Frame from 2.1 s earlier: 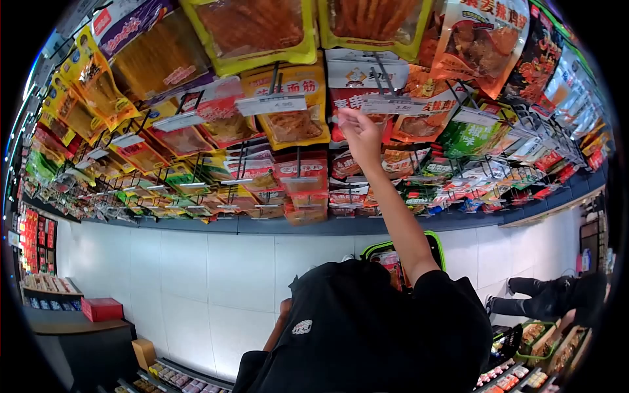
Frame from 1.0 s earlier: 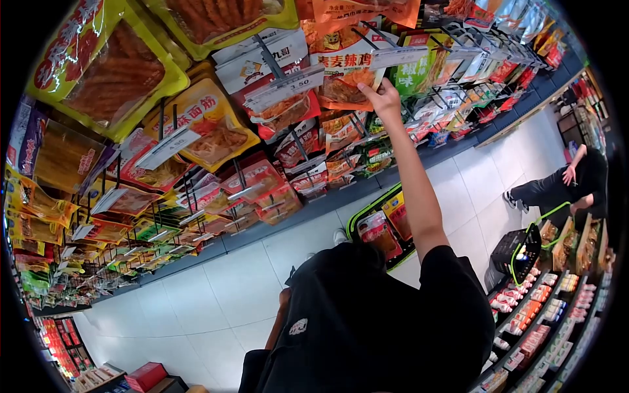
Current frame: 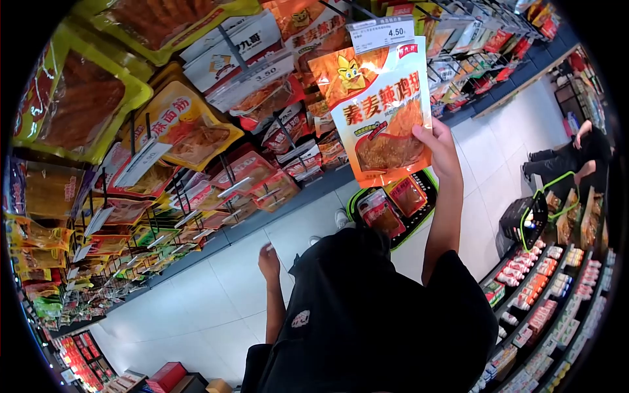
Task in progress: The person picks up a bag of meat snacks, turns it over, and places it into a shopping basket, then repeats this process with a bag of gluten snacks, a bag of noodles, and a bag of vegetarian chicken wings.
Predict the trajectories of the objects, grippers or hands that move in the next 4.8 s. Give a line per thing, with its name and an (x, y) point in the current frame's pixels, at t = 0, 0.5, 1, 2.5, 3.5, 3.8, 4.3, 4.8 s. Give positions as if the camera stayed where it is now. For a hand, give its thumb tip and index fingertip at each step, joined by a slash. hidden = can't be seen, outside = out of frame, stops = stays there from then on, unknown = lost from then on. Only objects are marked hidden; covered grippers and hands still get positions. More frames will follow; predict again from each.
orange and white bag of vegetarian chicken wings: (376, 108) (294, 180) (281, 194) (277, 186) stops
left hand: (272, 249)/(271, 245) (283, 217)/(286, 211) (270, 230)/(274, 221) (281, 256)/(265, 224) (286, 263)/(267, 227) (287, 264)/(269, 228) (287, 265)/(272, 233) (283, 261)/(269, 232)
right hand: (416, 126)/(409, 118) (332, 206)/(324, 192) (313, 227)/(305, 211) (308, 212)/(304, 201) (307, 210)/(304, 198) (308, 210)/(304, 198) (309, 214)/(304, 200) (309, 219)/(303, 203)

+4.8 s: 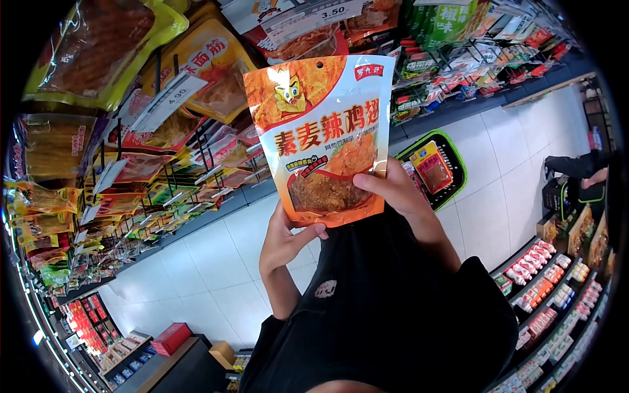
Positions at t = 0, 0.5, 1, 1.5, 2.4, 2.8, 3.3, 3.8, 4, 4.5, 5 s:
orange and white bag of vegetarian chicken wings: (323, 140) (326, 138) (326, 138) (329, 138) (344, 135) (328, 149) (305, 165) (288, 187) (278, 199) (263, 228) (258, 230)
left hand: (323, 224)/(310, 190) (325, 224)/(312, 190) (325, 225)/(313, 191) (326, 225)/(314, 190) (306, 195)/(292, 177) (297, 204)/(301, 196) (271, 208)/(275, 200) (256, 229)/(258, 219) (248, 239)/(251, 230) (237, 259)/(240, 250) (232, 264)/(236, 256)

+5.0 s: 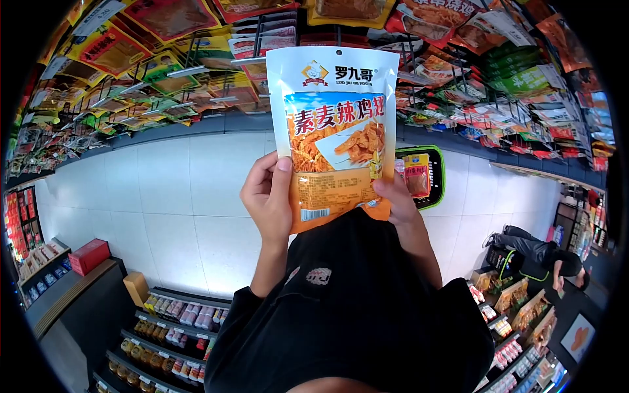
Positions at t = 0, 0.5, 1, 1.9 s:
orange and white bag of vegetarian chicken wings: (333, 134) (333, 127) (309, 131) (390, 133)
left hand: (285, 160)/(287, 152) (282, 144)/(286, 139) (259, 148)/(264, 146) (353, 145)/(350, 140)
right hand: (373, 182)/(361, 156) (361, 176)/(354, 159) (340, 174)/(334, 165) (410, 176)/(398, 162)

